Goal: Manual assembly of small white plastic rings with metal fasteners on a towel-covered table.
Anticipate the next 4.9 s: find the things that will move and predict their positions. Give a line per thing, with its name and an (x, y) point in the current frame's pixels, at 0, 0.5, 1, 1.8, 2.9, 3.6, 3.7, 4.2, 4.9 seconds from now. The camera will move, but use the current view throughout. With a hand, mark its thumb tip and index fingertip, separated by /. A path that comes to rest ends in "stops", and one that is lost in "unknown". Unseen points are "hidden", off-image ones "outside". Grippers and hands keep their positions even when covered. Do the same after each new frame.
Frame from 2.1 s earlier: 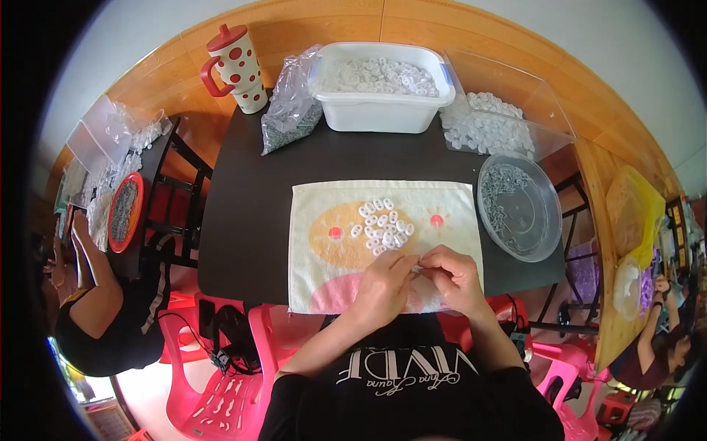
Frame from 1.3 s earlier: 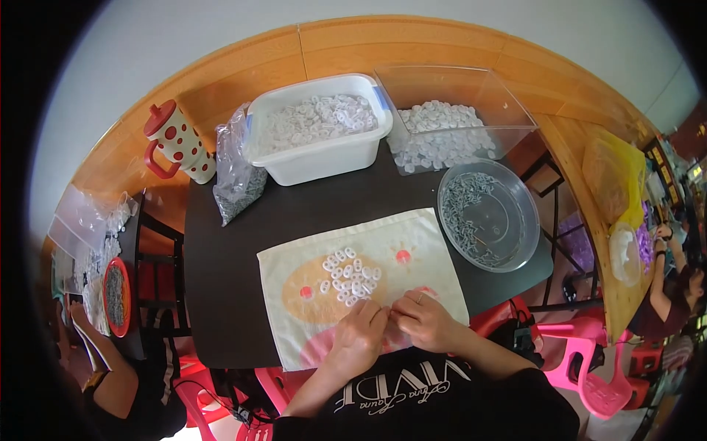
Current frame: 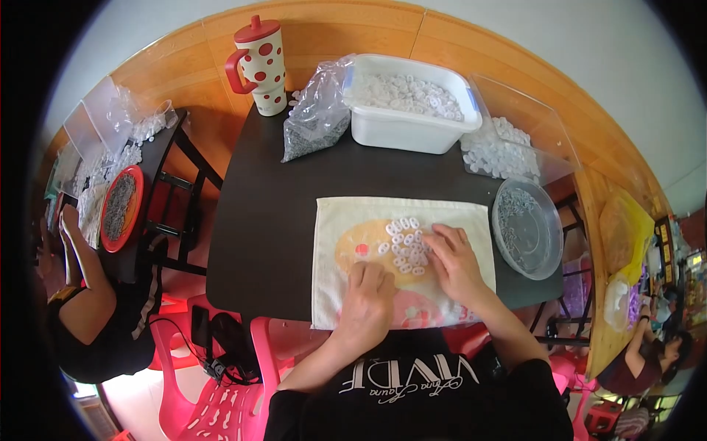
handful of white plastic parts: hidden hidden hidden (417, 109) (433, 236) (421, 252) (421, 252) (421, 252) hidden
left hand: (389, 293)/(390, 279) (390, 287)/(394, 274) (393, 285)/(396, 272) (393, 295)/(397, 279) (395, 286)/(396, 276) (388, 283)/(391, 274) (389, 283)/(392, 275) (394, 284)/(398, 274) (411, 298)/(417, 289)
right hand: (436, 254)/(426, 238) (430, 272)/(428, 264) (424, 277)/(409, 265) (421, 122)/(402, 103) (428, 252)/(417, 242) (463, 246)/(432, 234) (464, 244)/(429, 232) (472, 251)/(454, 221) (473, 265)/(470, 257)

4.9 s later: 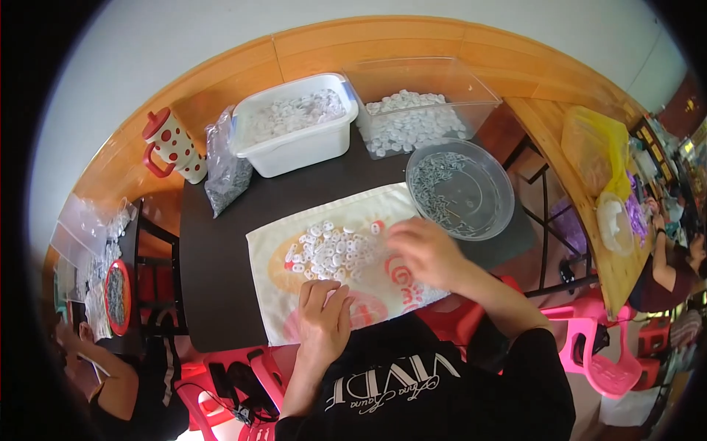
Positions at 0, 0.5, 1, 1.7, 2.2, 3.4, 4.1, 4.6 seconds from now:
small white plastic ring insert: hidden hidden hidden hidden hidden (364, 277) (374, 269) (382, 268)
small metal spring: hidden hidden hidden hidden (447, 201) (366, 269) (373, 265) (383, 264)
left hand: (347, 300)/(346, 290) (367, 303)/(368, 293) (369, 296)/(370, 285) (383, 256)/(385, 250) (370, 268)/(372, 260) (363, 285)/(359, 265) (369, 283)/(373, 268) (376, 278)/(376, 270)
right hand: (407, 249)/(397, 243) (436, 215)/(429, 204) (446, 211)/(445, 209) (451, 214)/(453, 211) (451, 204)/(452, 202) (372, 274)/(366, 257) (381, 269)/(373, 250) (390, 267)/(385, 247)

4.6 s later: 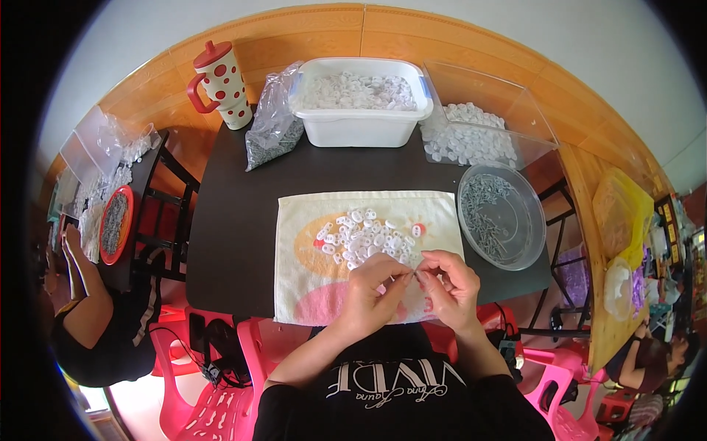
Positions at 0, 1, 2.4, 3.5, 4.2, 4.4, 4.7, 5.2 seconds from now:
small white plastic ring insert: (414, 272) (413, 270) hidden (404, 281) (401, 279) (400, 277) (399, 277) (377, 266)
small metal spring: (416, 269) hidden hidden (412, 268) (404, 270) (401, 270) (398, 273) hidden
left hand: (405, 280)/(409, 273) (405, 275)/(410, 276) (387, 271)/(391, 273) (394, 279)/(401, 267) (394, 284)/(398, 267) (394, 285)/(397, 267) (393, 285)/(396, 268) (370, 272)/(371, 259)
right hand: (422, 273)/(425, 253) (424, 273)/(418, 262) (406, 272)/(401, 261) (416, 271)/(418, 266) (409, 274)/(409, 267) (408, 274)/(407, 271) (407, 274)/(404, 272) (410, 284)/(408, 276)

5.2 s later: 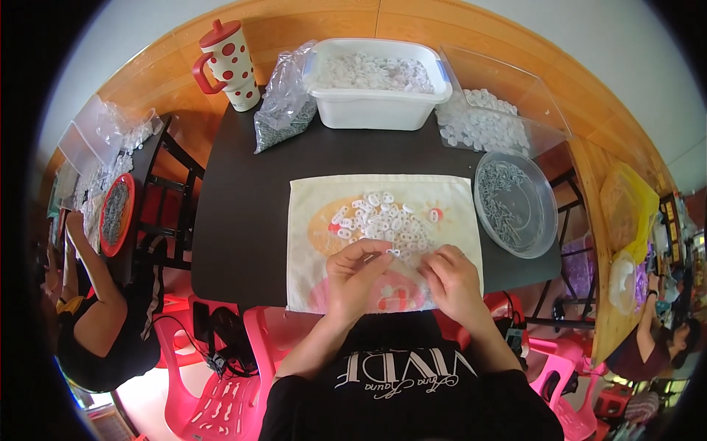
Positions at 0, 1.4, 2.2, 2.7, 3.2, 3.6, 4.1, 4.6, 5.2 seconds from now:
small white plastic ring insert: (394, 252) (423, 268) (422, 265) (427, 268) (431, 271) hidden hidden hidden hidden
white oval plastic shell: hidden (440, 256) (423, 263) (429, 267) (431, 270) hidden hidden hidden hidden
left hand: (387, 259)/(389, 245) (414, 273)/(419, 253) (415, 278)/(421, 256) (420, 278)/(426, 260) (422, 278)/(430, 262) (417, 277)/(430, 264) (413, 289)/(425, 279) (413, 298)/(425, 277) (416, 290)/(428, 273)
right hand: (426, 271)/(425, 263) (446, 256)/(445, 250) (433, 266)/(431, 261) (436, 274)/(434, 267) (441, 274)/(441, 268) (439, 280)/(437, 275) (438, 294)/(439, 290) (440, 296)/(442, 291) (438, 284)/(439, 282)

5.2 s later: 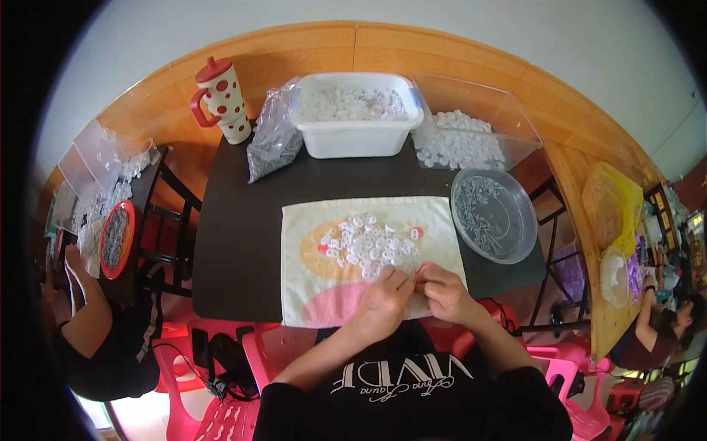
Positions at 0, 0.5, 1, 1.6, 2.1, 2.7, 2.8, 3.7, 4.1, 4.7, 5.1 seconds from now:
small metal spring: hidden hidden hidden hidden hidden (472, 233) (468, 235) (422, 255) (421, 259) stops
left hand: (404, 302)/(413, 284) (404, 303)/(415, 282) (409, 300)/(415, 286) (404, 291)/(413, 283) (404, 295)/(417, 282) (409, 270)/(414, 255) (412, 269)/(411, 259) (414, 257)/(419, 247) (410, 268)/(415, 262) stops
right hand: (425, 295)/(425, 292) (501, 137)/(502, 137) (427, 247)/(417, 238) (483, 231)/(481, 221) (487, 228)/(481, 223) (474, 241)/(473, 236) (452, 266)/(450, 261) (425, 263)/(423, 257) stops

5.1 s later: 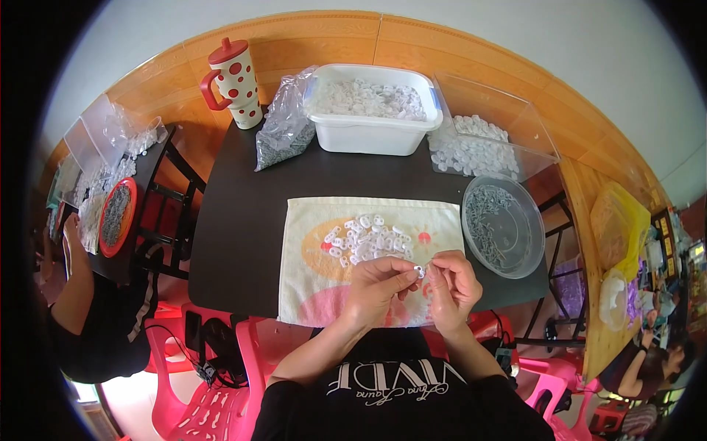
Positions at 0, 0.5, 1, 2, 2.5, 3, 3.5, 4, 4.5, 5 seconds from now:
small white plastic ring insert: (419, 271) (417, 271) (416, 272) (416, 276) (416, 279) (384, 268) (384, 271) (401, 274) (416, 276) (416, 276)
left hand: (412, 273)/(415, 269) (410, 273)/(414, 268) (410, 276)/(414, 271) (411, 279)/(415, 276) (409, 282)/(412, 280) (376, 271)/(380, 262) (380, 278)/(384, 264) (396, 282)/(401, 267) (409, 283)/(416, 270) (408, 287)/(414, 270)
right hand: (430, 268)/(434, 263) (428, 269)/(430, 264) (427, 268)/(428, 266) (428, 273)/(429, 264) (429, 271)/(430, 266) (431, 278)/(428, 269) (410, 290)/(404, 281) (426, 277)/(422, 269) (427, 284)/(424, 270) (436, 276)/(431, 262)

